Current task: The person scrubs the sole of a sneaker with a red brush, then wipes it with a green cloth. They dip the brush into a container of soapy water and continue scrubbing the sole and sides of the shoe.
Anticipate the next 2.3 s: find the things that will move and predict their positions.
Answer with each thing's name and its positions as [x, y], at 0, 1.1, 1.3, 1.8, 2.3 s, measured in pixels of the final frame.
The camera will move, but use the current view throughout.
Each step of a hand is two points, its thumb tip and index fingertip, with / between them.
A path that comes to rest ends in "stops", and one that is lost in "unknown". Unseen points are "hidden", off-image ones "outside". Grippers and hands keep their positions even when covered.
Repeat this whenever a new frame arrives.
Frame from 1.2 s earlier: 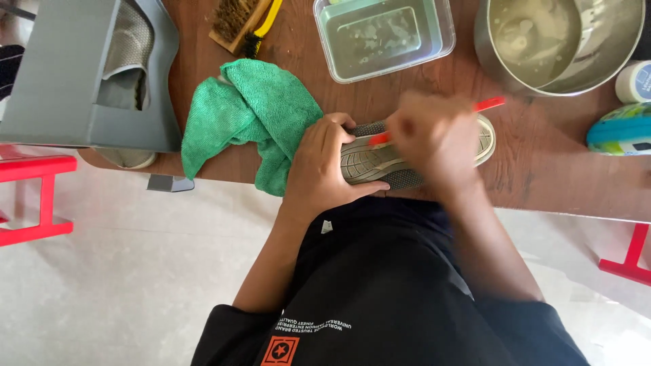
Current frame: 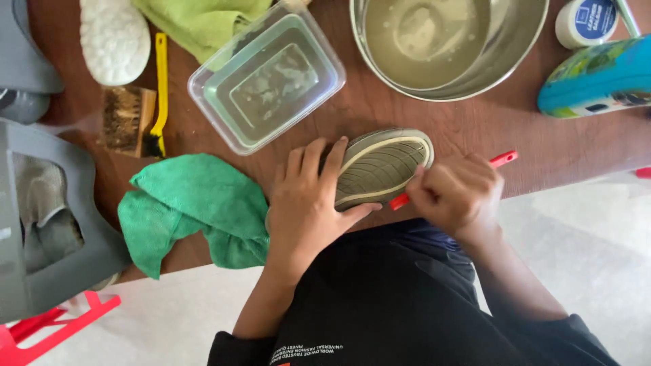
red brush: [453, 181] [446, 188] [455, 188] [434, 184] [455, 179]
right hand: [422, 163]/[437, 196] [417, 177]/[421, 203] [431, 175]/[434, 203] [408, 174]/[409, 201] [429, 171]/[434, 191]

